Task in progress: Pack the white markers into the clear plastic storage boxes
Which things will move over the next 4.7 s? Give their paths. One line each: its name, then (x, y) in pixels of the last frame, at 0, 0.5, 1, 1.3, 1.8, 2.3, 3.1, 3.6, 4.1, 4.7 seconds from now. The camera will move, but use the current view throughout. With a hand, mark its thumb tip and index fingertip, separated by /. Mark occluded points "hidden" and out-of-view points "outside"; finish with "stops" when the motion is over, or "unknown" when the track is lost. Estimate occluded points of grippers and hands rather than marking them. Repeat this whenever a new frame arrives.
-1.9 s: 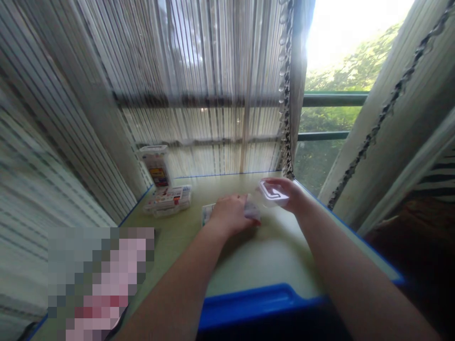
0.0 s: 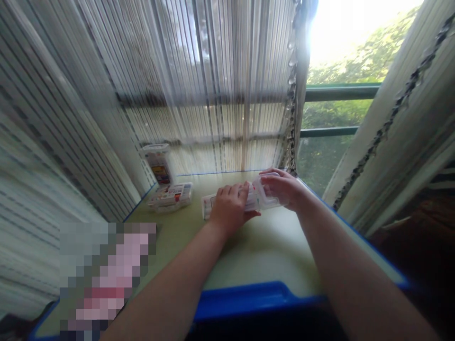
clear plastic box of white markers: (231, 202) (230, 203) (231, 203) (230, 203) (232, 203) (227, 201) (235, 211) (239, 214) stops
clear plastic lid with handle: (269, 191) (267, 196) (268, 193) (267, 194) (272, 190) (270, 189) (270, 200) (282, 200) stops
left hand: (263, 215)/(249, 183) (257, 218)/(249, 189) (261, 214)/(248, 185) (259, 215)/(248, 187) (263, 217)/(249, 184) (258, 212)/(245, 182) (263, 224)/(252, 193) (267, 226)/(260, 194) (270, 226)/(260, 195) (271, 228)/(261, 196)
right hand: (261, 179)/(263, 177) (259, 184)/(261, 181) (261, 181)/(263, 178) (261, 183)/(260, 179) (269, 176)/(263, 179) (263, 185)/(261, 186) (268, 189)/(267, 185) (272, 194)/(276, 183) (274, 201)/(275, 183) (277, 199)/(277, 187)

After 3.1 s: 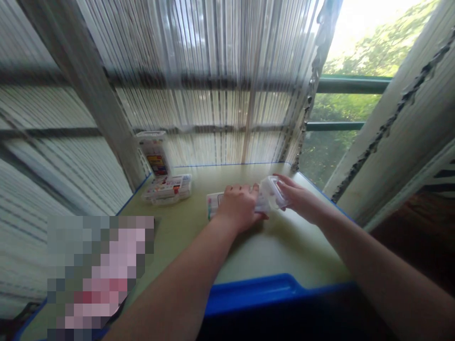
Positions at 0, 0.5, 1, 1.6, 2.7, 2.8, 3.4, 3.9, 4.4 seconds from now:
clear plastic box of white markers: (237, 204) (242, 207) (242, 209) (243, 210) (268, 196) (268, 196) (262, 198) (269, 195) (267, 200)
clear plastic lid with handle: (274, 193) (289, 193) (288, 194) (289, 194) (286, 186) (285, 185) (268, 167) (273, 164) (269, 169)
left hand: (267, 217)/(255, 186) (271, 219)/(263, 186) (273, 220)/(263, 188) (275, 221)/(265, 189) (293, 215)/(263, 170) (291, 213)/(266, 172) (264, 191)/(250, 168) (262, 189)/(248, 156) (267, 183)/(263, 164)
right hand: (274, 182)/(271, 178) (280, 186)/(281, 176) (282, 193)/(281, 175) (285, 192)/(283, 180) (298, 173)/(274, 169) (297, 171)/(273, 174) (273, 200)/(267, 170) (265, 194)/(291, 169) (264, 195)/(281, 166)

